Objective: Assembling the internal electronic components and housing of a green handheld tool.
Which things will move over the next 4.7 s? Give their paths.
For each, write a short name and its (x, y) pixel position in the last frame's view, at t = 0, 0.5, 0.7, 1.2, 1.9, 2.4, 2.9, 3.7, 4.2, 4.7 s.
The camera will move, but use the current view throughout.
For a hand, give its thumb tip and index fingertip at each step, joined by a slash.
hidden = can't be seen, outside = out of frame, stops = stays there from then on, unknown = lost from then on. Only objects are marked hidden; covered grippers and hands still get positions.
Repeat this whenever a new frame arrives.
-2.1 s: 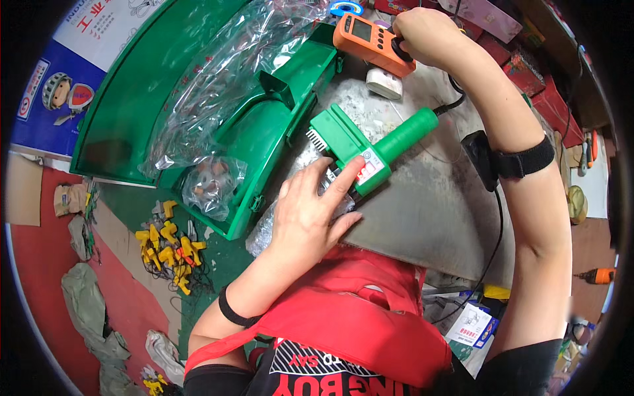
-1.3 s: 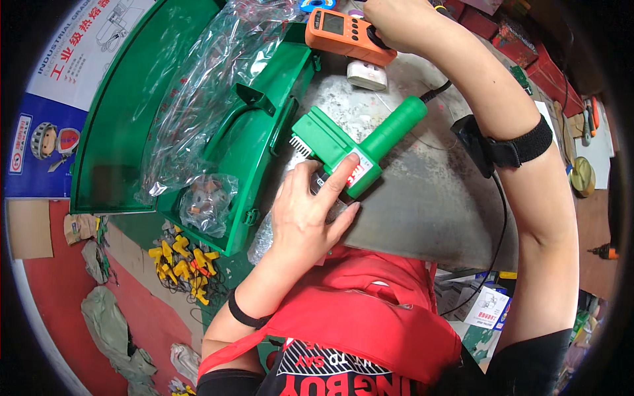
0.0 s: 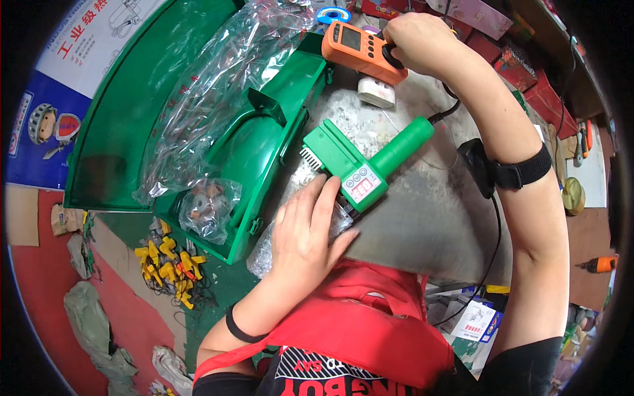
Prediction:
green handheld pipe welding tool: (349, 176) (370, 262) (399, 275) (484, 220) (468, 222) (425, 253) (398, 240) (367, 122) (444, 92) (512, 130)
clear plastic bag: (216, 99) (216, 99) (216, 99) (220, 66) (129, 133) (243, 93) (283, 142) (472, 18) (582, 89) (513, 67)
left hand: (349, 236)/(334, 177) (338, 302)/(355, 248) (346, 322)/(401, 292) (133, 117)/(132, 107) unknown
right hand: (402, 53)/(399, 44) (502, 137)/(489, 86) (446, 326)/(441, 278) (466, 302)/(467, 271) (454, 291)/(456, 278) (426, 312)/(426, 286) (402, 311)/(398, 289) (372, 257)/(398, 231) (394, 213)/(413, 180) (440, 264)/(439, 210)

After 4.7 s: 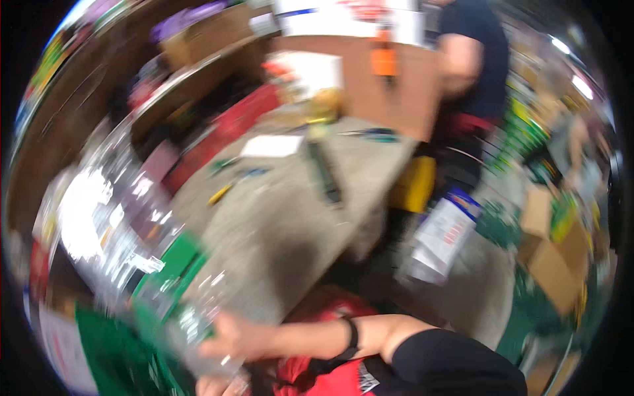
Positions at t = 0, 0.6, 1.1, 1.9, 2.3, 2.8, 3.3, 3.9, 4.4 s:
green handheld pipe welding tool: (154, 272) (170, 312) (109, 393) (146, 358) (146, 355) (144, 361) (144, 352) (145, 365) (149, 362)
clear plastic bag: (134, 247) (134, 307) (119, 393) (151, 370) (150, 368) (152, 370) (154, 361) (145, 370) (145, 363)
left hand: (249, 382)/(244, 372) (219, 337)/(206, 317) outside (152, 381)/(165, 387) (159, 390)/(150, 370) (150, 381)/(146, 364) (157, 377)/(147, 361) outside (186, 395)/outside
right hand: (199, 346)/(191, 325) (218, 331)/(217, 328) (177, 380)/(176, 378) (198, 349)/(190, 342) outside outside outside (187, 378)/(178, 383) (187, 381)/(178, 378)

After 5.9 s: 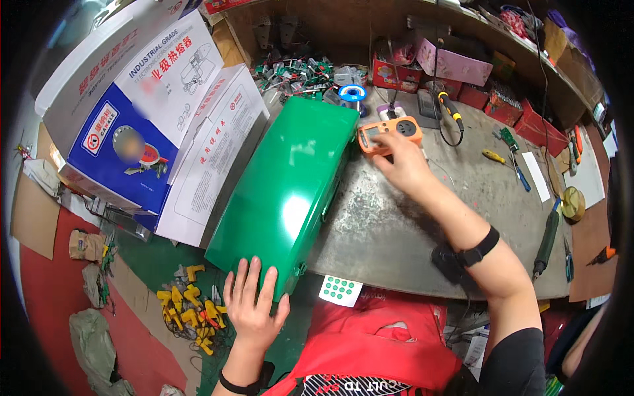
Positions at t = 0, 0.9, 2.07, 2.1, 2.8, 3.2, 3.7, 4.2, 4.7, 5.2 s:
green metal tool case: (285, 198) (275, 205) (278, 199) (277, 199) (278, 213) (275, 224) (274, 226) (276, 216) (270, 223) (281, 233)
left hand: (278, 295)/(270, 269) (301, 277)/(279, 256) (292, 272)/(283, 249) (292, 273)/(282, 252) (223, 295)/(236, 278) (221, 314)/(232, 296) (224, 313)/(229, 293) (317, 257)/(307, 218) (224, 281)/(186, 271) (237, 296)/(228, 280)
right hand: (373, 157)/(370, 138) (299, 261)/(313, 268) (330, 243)/(332, 235) (336, 221)/(336, 215) (353, 180)/(365, 168) (356, 171)/(358, 183) (353, 167)/(354, 175) (362, 180)/(360, 185) (352, 198)/(372, 193) (348, 204)/(345, 214)

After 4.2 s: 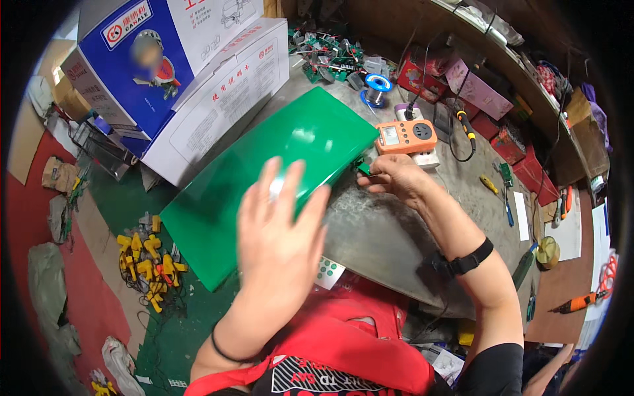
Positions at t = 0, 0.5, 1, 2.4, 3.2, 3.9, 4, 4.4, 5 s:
green metal tool case: (267, 178) (263, 183) (286, 191) hidden (210, 7) (292, 91) (294, 92) (319, 99) (321, 168)
blue and white product box: (163, 49) (163, 49) (163, 49) (331, 166) (313, 210) (308, 203) (311, 204) (327, 209) (329, 208)
left hand: (312, 230)/(317, 185) (198, 235)/(157, 216) (209, 255)/(200, 235) (268, 315)/(277, 295) (191, 273)/(202, 252) (167, 242)/(147, 234) (169, 239)/(146, 229) (185, 238)/(161, 231) (202, 246)/(136, 230)
right hand: (368, 165)/(364, 170) (350, 181)/(371, 181) (350, 185)/(338, 195) unknown

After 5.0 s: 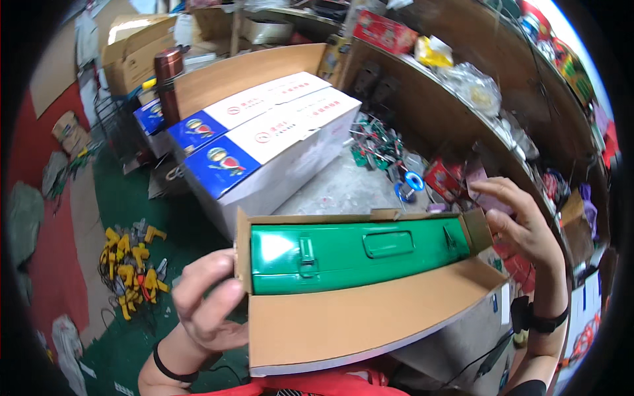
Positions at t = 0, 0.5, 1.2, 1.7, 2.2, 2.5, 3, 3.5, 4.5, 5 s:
blue and white product box: (367, 287) (362, 282) (354, 274) (348, 265) (350, 268) (350, 259) (346, 267) (343, 261) (235, 63) (240, 68)
blue and white product box: (152, 124) (152, 124) (152, 124) (152, 124) (152, 124) (152, 124) (152, 124) (152, 124) (152, 124) (169, 111)
left hand: (277, 302)/(238, 280) (271, 284)/(263, 263) (264, 237)/(264, 232) (269, 223)/(273, 217) (275, 248)/(285, 229) (302, 271)/(291, 216) (291, 279)/(291, 226) (300, 300)/(301, 233) (192, 92)/(133, 53) (159, 123)/(150, 148)
right hand: (487, 221)/(476, 193) (522, 225)/(474, 227) (468, 224)/(457, 231) (451, 219)/(450, 217) (387, 231)/(378, 231) (380, 219)/(372, 218) (382, 224)/(371, 223) (402, 280)/(393, 224) (398, 192)/(368, 154) (336, 282)/(331, 253)

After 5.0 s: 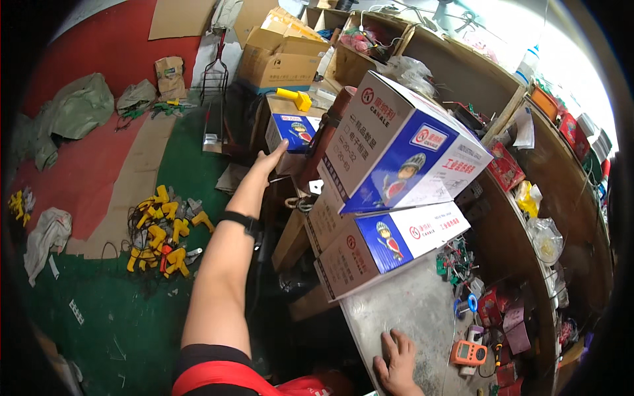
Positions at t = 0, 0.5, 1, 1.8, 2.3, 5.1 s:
blue and white product box: (294, 134) (279, 134) (141, 148) (498, 395) (475, 387) (455, 360)
left hand: (285, 141)/(256, 154) (273, 132)/(252, 129) (107, 187)/(66, 118) unknown
right hand: (377, 360)/(386, 336) (373, 361)/(383, 337) (369, 357)/(380, 335) outside outside/(446, 372) (437, 361)/(444, 347)

